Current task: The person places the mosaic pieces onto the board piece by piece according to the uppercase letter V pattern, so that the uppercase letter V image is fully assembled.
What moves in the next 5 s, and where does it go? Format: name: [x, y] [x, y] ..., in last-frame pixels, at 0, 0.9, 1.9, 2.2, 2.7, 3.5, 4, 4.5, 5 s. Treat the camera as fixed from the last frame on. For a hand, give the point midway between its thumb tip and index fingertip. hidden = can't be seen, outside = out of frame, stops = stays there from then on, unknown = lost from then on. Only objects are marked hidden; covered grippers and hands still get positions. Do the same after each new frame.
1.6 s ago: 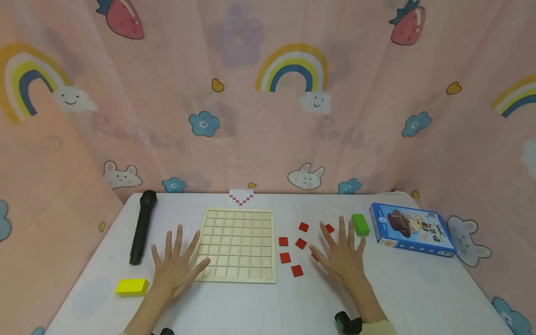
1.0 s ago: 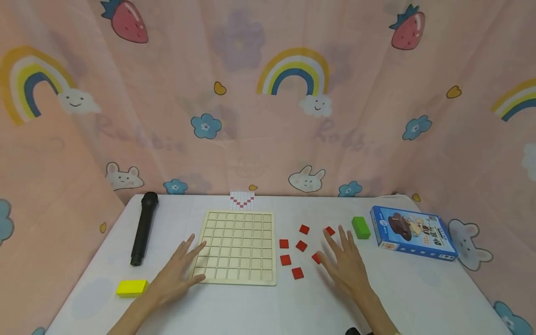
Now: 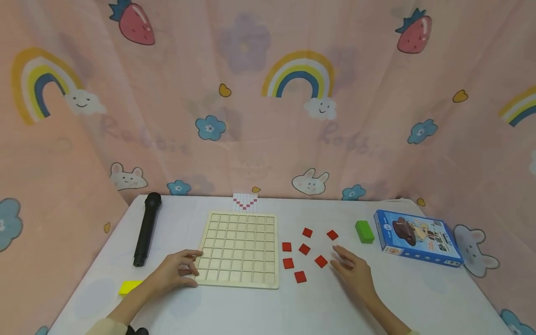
red square mosaic tile: [321, 262] [321, 262] [324, 258] [320, 257] [305, 256] [286, 254] [277, 256] [264, 258] [256, 260]
right hand: [339, 252] [331, 260] [335, 256] [330, 255] [317, 255] [298, 254] [288, 257] [276, 258] [267, 259]

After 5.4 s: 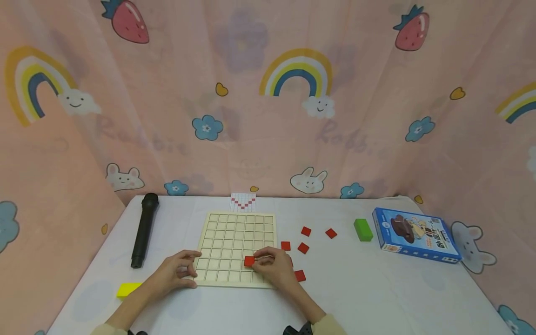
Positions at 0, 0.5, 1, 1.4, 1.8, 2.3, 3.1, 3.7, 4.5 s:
red square mosaic tile: [250, 262] [245, 264] [242, 264] [240, 265] stops
right hand: [261, 260] [256, 262] [253, 262] [251, 262] [250, 262] [249, 262] [289, 253] [314, 244] [315, 245]

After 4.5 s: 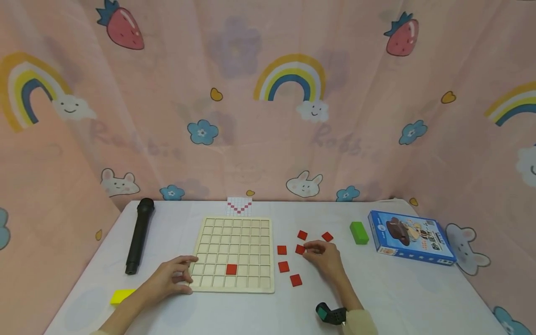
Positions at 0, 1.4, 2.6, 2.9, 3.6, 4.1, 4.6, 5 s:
red square mosaic tile: [300, 249] [286, 250] [254, 254] [251, 254] [245, 257] [237, 257] [230, 257] [226, 257]
right hand: [312, 248] [297, 248] [265, 251] [262, 251] [256, 254] [248, 256] [241, 255] [238, 254]

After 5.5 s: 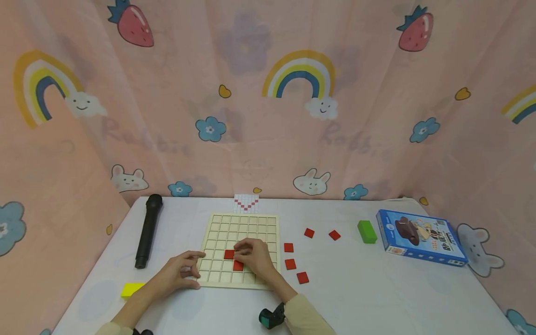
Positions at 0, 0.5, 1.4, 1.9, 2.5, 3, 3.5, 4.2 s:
red square mosaic tile: [334, 235] [334, 235] [334, 235] [334, 235] [333, 235] [326, 237] [314, 238] [286, 239]
right hand: [243, 251] [250, 248] [301, 236] [338, 232] [344, 234] [337, 234] [325, 235] [296, 237]

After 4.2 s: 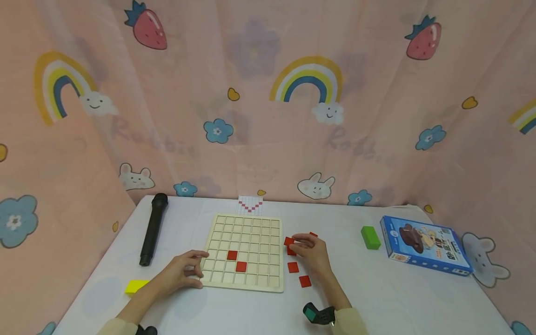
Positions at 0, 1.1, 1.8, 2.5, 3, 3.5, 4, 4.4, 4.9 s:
red square mosaic tile: [289, 242] [243, 245] [227, 245] stops
right hand: [299, 240] [252, 242] [237, 240] [244, 237] [276, 231] [318, 228] [324, 234] [327, 233] [323, 229]

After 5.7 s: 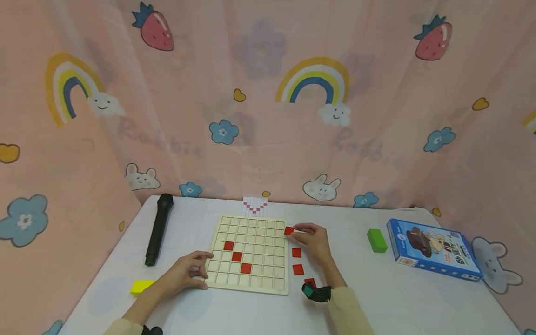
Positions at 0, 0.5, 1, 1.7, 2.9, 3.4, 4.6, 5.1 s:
red square mosaic tile: [289, 231] [270, 232] [247, 235] [229, 236] [221, 235] stops
right hand: [301, 229] [282, 229] [258, 232] [239, 232] [249, 231] [288, 240] [321, 276] [316, 273]

